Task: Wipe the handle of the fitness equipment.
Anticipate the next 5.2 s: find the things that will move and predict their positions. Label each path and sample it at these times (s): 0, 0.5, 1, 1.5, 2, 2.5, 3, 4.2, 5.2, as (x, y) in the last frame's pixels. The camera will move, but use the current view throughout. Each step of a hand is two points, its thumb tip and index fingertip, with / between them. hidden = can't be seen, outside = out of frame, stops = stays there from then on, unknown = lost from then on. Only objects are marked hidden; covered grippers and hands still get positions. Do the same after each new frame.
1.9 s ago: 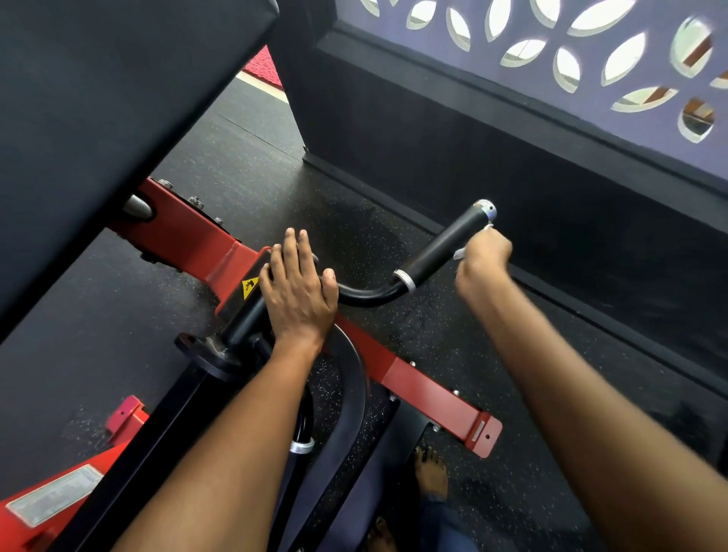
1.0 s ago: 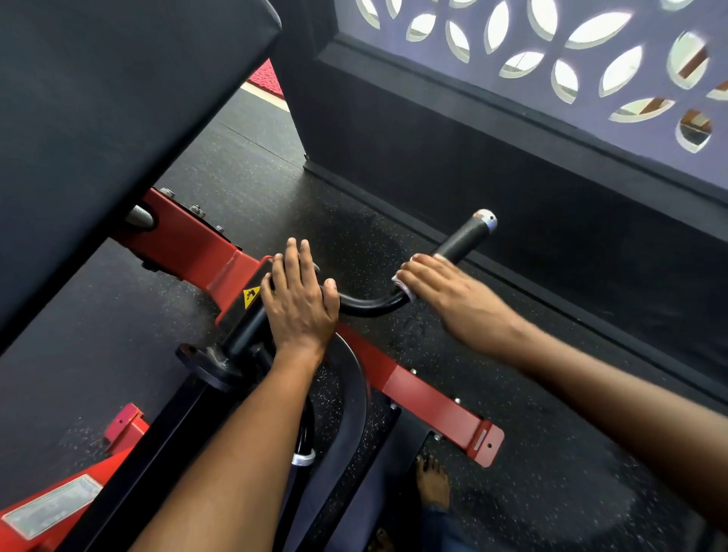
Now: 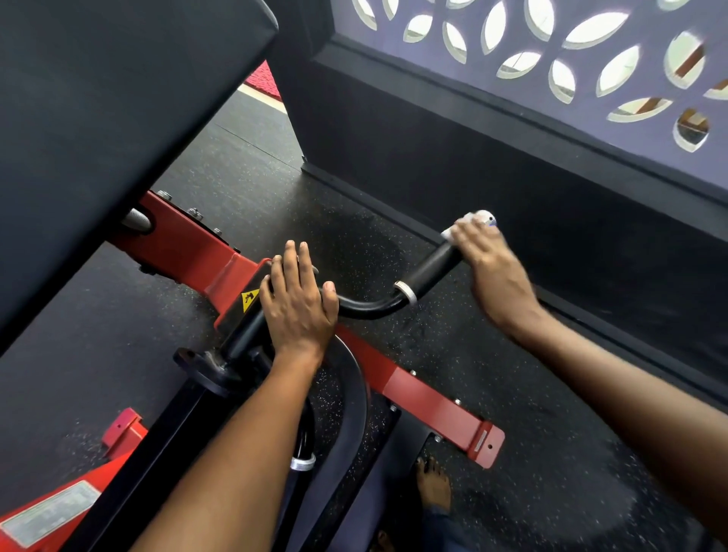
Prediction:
white cleaning wipe: (453, 231) (392, 301) (406, 321) (393, 322) (485, 270) (438, 244) (408, 271) (483, 209) (490, 230)
right hand: (472, 253)/(452, 231) (435, 339)/(402, 311) (408, 327)/(408, 309) (390, 325)/(385, 299) (476, 275)/(472, 260) (459, 278)/(430, 252) (433, 270)/(414, 265) (496, 223)/(475, 219) (498, 252)/(483, 236)

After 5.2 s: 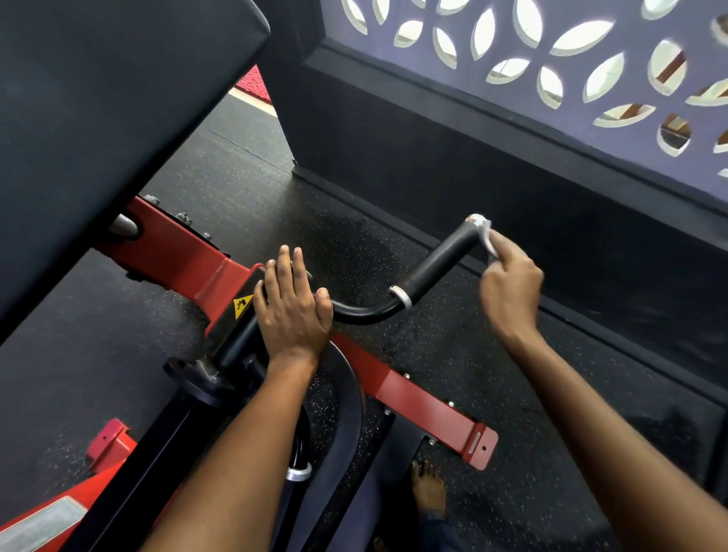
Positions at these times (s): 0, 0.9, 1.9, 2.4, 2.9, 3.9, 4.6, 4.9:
white cleaning wipe: (486, 236) (439, 275) hidden hidden hidden hidden hidden hidden
left hand: (316, 287)/(292, 256) (330, 292)/(300, 263) unknown
right hand: (494, 258)/(478, 242) (466, 303)/(459, 292) unknown

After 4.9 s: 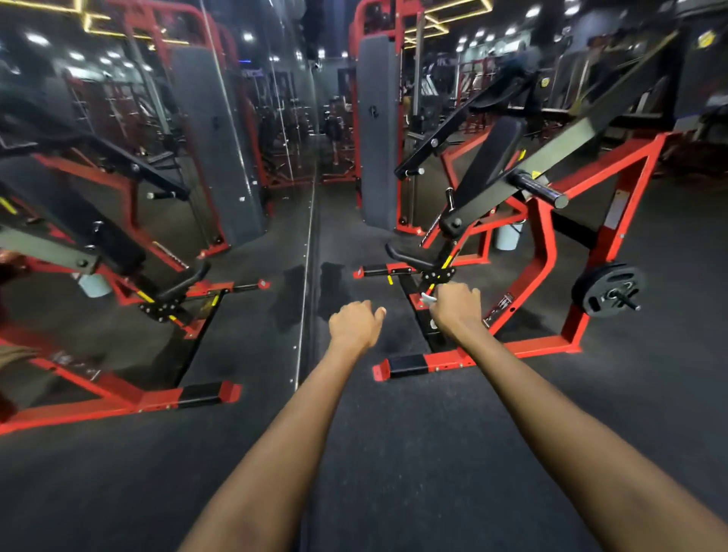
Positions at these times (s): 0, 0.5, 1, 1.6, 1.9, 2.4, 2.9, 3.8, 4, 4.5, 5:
white cleaning wipe: (429, 300) (403, 239) (388, 202) (383, 179) (384, 171) (397, 169) (416, 163) (414, 171) (421, 169) (413, 170) (409, 171)
left hand: (379, 304)/(367, 313) (376, 240)/(368, 247) (370, 201)/(366, 205) (367, 180)/(364, 184) (369, 171)/(368, 172) (383, 166)/(384, 166) (404, 163)/(407, 159) (412, 161)/(416, 155) stops
right hand: (431, 293)/(441, 295) (406, 236)/(412, 237) (390, 198)/(394, 200) (381, 175)/(386, 178) (383, 169)/(388, 172) (398, 167)/(399, 170) (416, 163)/(416, 165) (412, 174)/(416, 171) (415, 173)/(420, 170) (411, 171)/(414, 170) (407, 173)/(410, 171)

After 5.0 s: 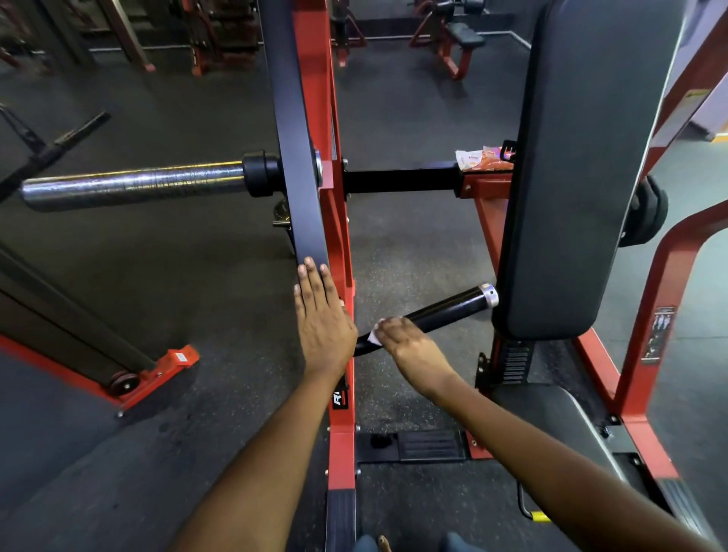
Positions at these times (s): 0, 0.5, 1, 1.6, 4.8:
white cleaning wipe: (375, 336) (384, 334) (392, 327) (445, 297) (406, 348)
right hand: (404, 348)/(385, 334) (406, 351)/(385, 332) (431, 340)/(408, 317) (463, 304)/(452, 298) (407, 342)/(405, 337)

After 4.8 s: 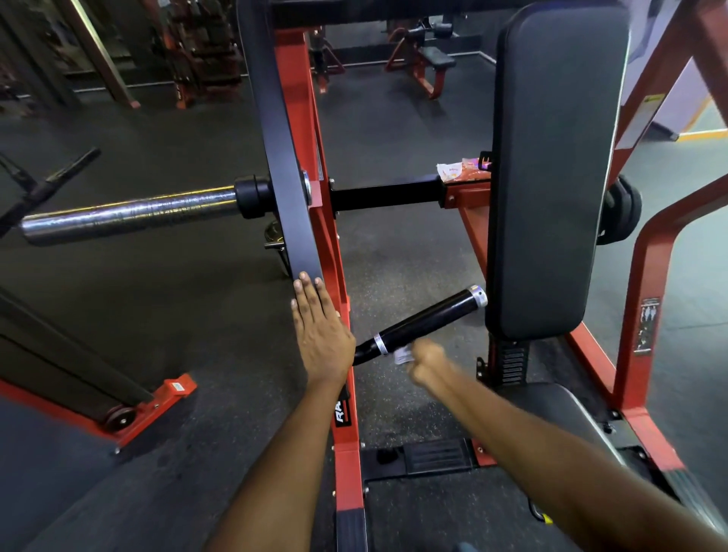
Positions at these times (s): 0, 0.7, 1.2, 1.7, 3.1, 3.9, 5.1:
white cleaning wipe: (404, 355) (411, 349) (397, 348) (383, 347) (484, 294) (468, 294) (451, 331)
right hand: (404, 349)/(402, 343) (418, 351)/(408, 343) (416, 316)/(408, 313) (414, 354)/(387, 343) (484, 300)/(477, 308) (484, 296)/(460, 282) (451, 338)/(453, 324)

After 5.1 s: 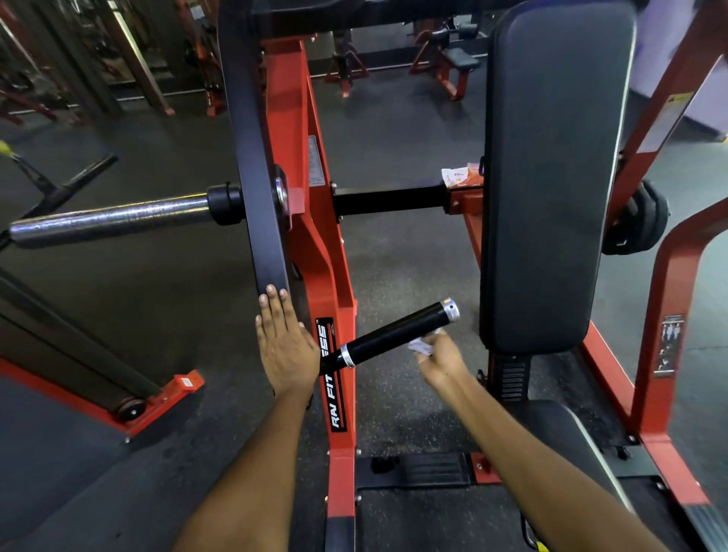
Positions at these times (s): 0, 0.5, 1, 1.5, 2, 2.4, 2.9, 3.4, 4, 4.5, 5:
white cleaning wipe: (422, 345) (439, 308) (418, 315) (400, 322) (380, 328) (443, 335) (426, 337) (407, 351) (583, 401) outside outside
left hand: (297, 331)/(274, 295) (296, 331)/(274, 296) (296, 332)/(274, 296) (296, 331)/(274, 295) (297, 330)/(275, 295) (299, 334)/(274, 299) (298, 334)/(272, 296) (302, 328)/(277, 292) (472, 366)/(466, 337) (702, 458)/(667, 431) outside
right hand: (422, 353)/(424, 338) (448, 334)/(432, 308) (406, 358)/(382, 335) (354, 343)/(349, 342) (416, 368)/(377, 336) (452, 336)/(443, 326) (434, 340)/(428, 333) (412, 358)/(407, 364) (591, 407)/(590, 401) outside outside

